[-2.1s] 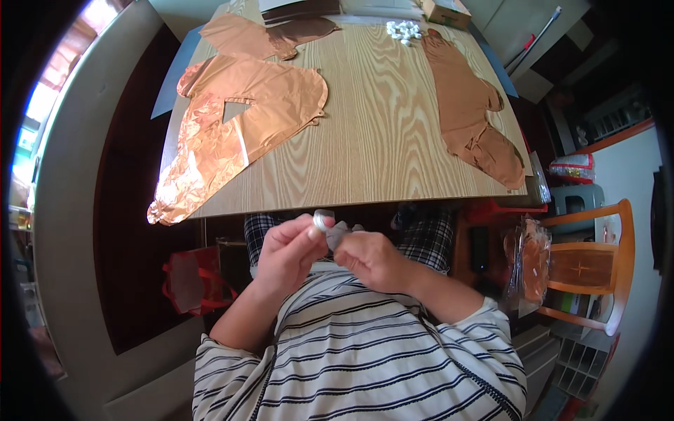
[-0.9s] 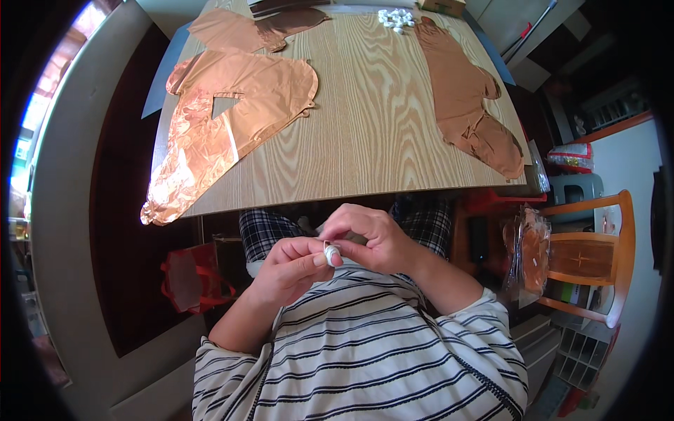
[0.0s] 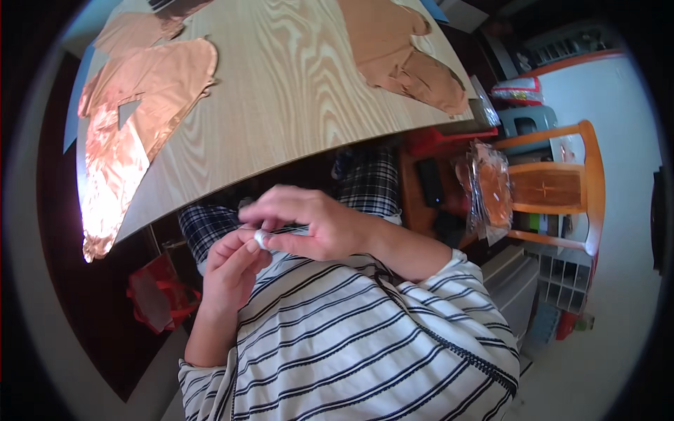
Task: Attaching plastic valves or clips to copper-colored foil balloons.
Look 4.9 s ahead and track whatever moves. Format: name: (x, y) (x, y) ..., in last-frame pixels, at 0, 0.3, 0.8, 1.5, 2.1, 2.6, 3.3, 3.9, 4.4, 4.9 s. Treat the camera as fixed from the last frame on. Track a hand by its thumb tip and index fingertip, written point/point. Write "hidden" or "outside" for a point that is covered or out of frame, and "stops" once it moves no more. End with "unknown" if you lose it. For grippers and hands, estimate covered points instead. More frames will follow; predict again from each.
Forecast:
white ribbon strand: (261, 239) (253, 242) (248, 237) (270, 229) (291, 41) outside hidden hidden hidden hidden
white ribbon strand: hidden hidden hidden hidden hidden hidden hidden (250, 222) (246, 219) (239, 239)
left hand: (248, 242)/(260, 240) (243, 247)/(256, 247) (243, 244)/(254, 242) (264, 234)/(272, 229) (252, 200)/(260, 173) (247, 215)/(253, 205) (237, 237)/(235, 228) (242, 239)/(239, 227) (246, 232)/(245, 222) (223, 246)/(234, 247)
right hand: (271, 243)/(249, 222) (268, 255)/(245, 235) (261, 247)/(254, 233) (279, 238)/(284, 224) (290, 42)/(298, 46) outside (283, 218)/(288, 215) (265, 216)/(265, 212) (249, 212)/(243, 212) (248, 231)/(251, 233)

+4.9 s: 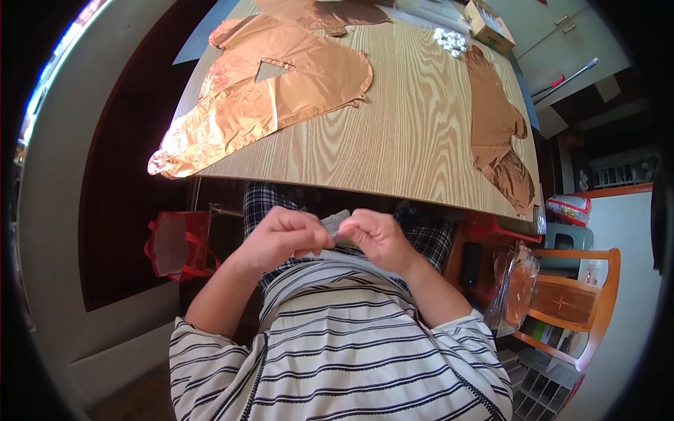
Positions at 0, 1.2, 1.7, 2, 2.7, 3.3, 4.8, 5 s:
white ribbon strand: (333, 236) (358, 222) (348, 194) (353, 191) (377, 253) (375, 257) (361, 236) (370, 239)
left hand: (320, 234)/(327, 241) (340, 229)/(354, 223) (344, 224)/(360, 217) (344, 210)/(354, 202) (355, 250)/(368, 244) (353, 253)/(369, 246) (353, 246)/(368, 241) (351, 241)/(363, 235)
right hand: (343, 234)/(341, 236) (363, 264)/(361, 260) (366, 254)/(368, 252) (360, 257)/(365, 258) (368, 242)/(373, 243) (378, 231)/(380, 229) (374, 223)/(378, 223) (369, 235)/(370, 237)

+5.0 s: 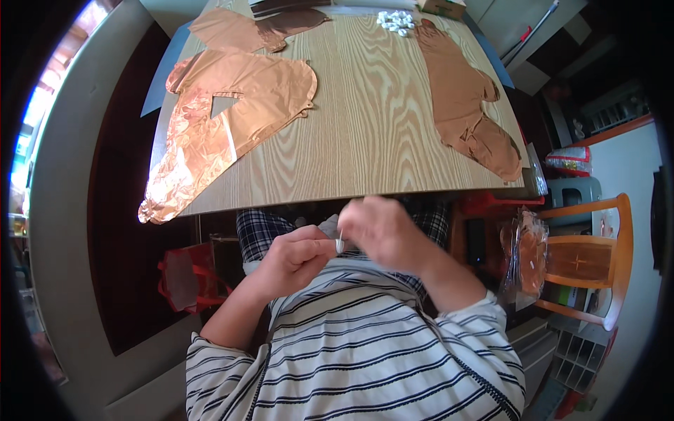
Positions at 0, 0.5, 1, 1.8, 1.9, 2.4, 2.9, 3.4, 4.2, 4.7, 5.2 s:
white ribbon strand: (339, 245) (312, 215) (339, 249) (337, 246) (333, 243) (328, 233) (333, 240) (341, 248) (408, 53) hidden hidden
left hand: (324, 250)/(333, 243) (312, 232)/(320, 223) (330, 252)/(342, 248) (329, 248)/(339, 247) (323, 244)/(337, 244) (324, 238)/(336, 232) (333, 247)/(338, 244) (339, 256)/(345, 255) (340, 232)/(354, 222) (327, 234)/(336, 227) (299, 243)/(300, 236)
right hand: (335, 242)/(339, 243) (331, 263)/(335, 262) (333, 228)/(340, 228) (334, 233)/(344, 235) (335, 235)/(339, 241) (333, 250)/(338, 245) (347, 233)/(350, 231) (348, 258)/(342, 244) (409, 52)/(410, 53) (423, 31)/(424, 30) (351, 240)/(355, 238)

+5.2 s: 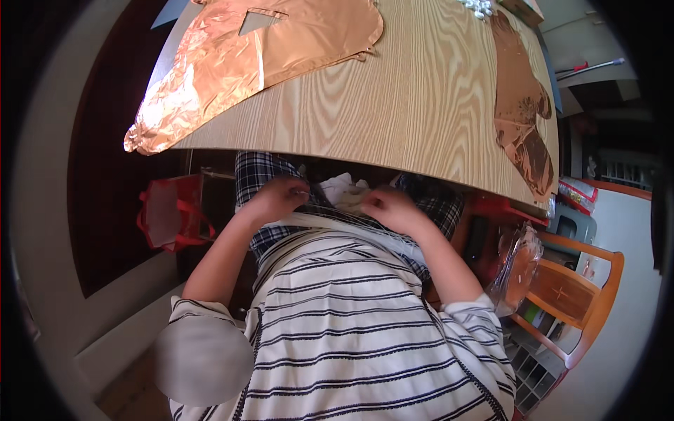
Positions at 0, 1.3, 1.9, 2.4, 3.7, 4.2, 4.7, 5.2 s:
white ribbon strand: hidden (382, 247) (376, 216) (334, 230) (337, 183) (368, 235) (390, 266) (368, 204)
left hand: (305, 197)/(306, 190) (368, 234)/(370, 227) (358, 206)/(367, 200) (348, 247)/(366, 244) (353, 212)/(365, 213) (359, 238)/(375, 233) (357, 252)/(378, 252) (351, 220)/(362, 217)
right hand: (365, 208)/(367, 206) (392, 224)/(343, 197) (384, 246)/(386, 243) (399, 221)/(398, 223) (378, 241)/(383, 244) (388, 220)/(390, 221) (386, 236)/(390, 235) (380, 252)/(383, 251)

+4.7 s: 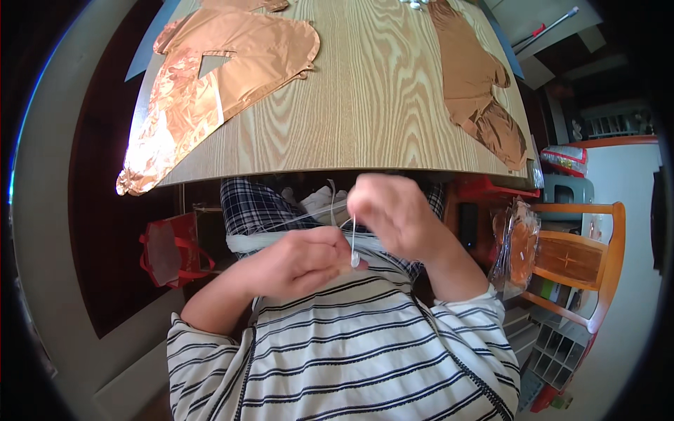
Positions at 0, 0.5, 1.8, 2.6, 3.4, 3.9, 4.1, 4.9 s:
white ribbon strand: (355, 257) (324, 203) (339, 226) (331, 223) (338, 234) (337, 219) (340, 229) (328, 222)
left hand: (323, 250)/(342, 246) (312, 220)/(321, 216) (324, 238)/(330, 239) (323, 226)/(332, 224) (328, 235)/(341, 236) (334, 238)/(340, 235) (338, 241)/(346, 241) (322, 232)/(335, 233)
right hand: (343, 228)/(350, 227) (342, 245)/(348, 244) (349, 218)/(354, 218) (333, 233)/(340, 230) (333, 212)/(342, 215) (336, 224)/(364, 223) (337, 224)/(356, 226) (345, 239)/(342, 224)

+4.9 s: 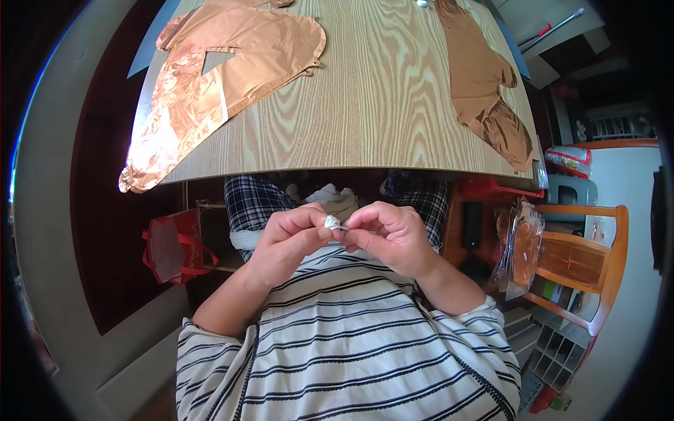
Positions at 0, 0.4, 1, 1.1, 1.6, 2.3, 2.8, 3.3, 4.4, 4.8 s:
white ribbon strand: (332, 222) (328, 219) (347, 253) (347, 261) hidden hidden (414, 47) hidden hidden hidden
bundle of white ribbons: (246, 240) (246, 240) (246, 240) (246, 240) (246, 240) (246, 240) (246, 240) (246, 240) (367, 251) (338, 241)
left hand: (326, 233)/(339, 233) (325, 230)/(341, 224) (332, 252)/(344, 261) (334, 258)/(343, 269) (340, 256)/(348, 256) (353, 230)/(362, 234) (365, 201)/(383, 191) (302, 215)/(305, 204) (279, 269)/(283, 248) (241, 246)/(245, 238)
right hand: (349, 239)/(345, 223) (342, 235)/(346, 228) (348, 263)/(349, 245) (350, 270)/(351, 250) (348, 268)/(356, 249) (367, 235)/(372, 224) (414, 40)/(416, 46) outside/(436, 3) (443, 253)/(441, 246) (431, 250)/(429, 243)

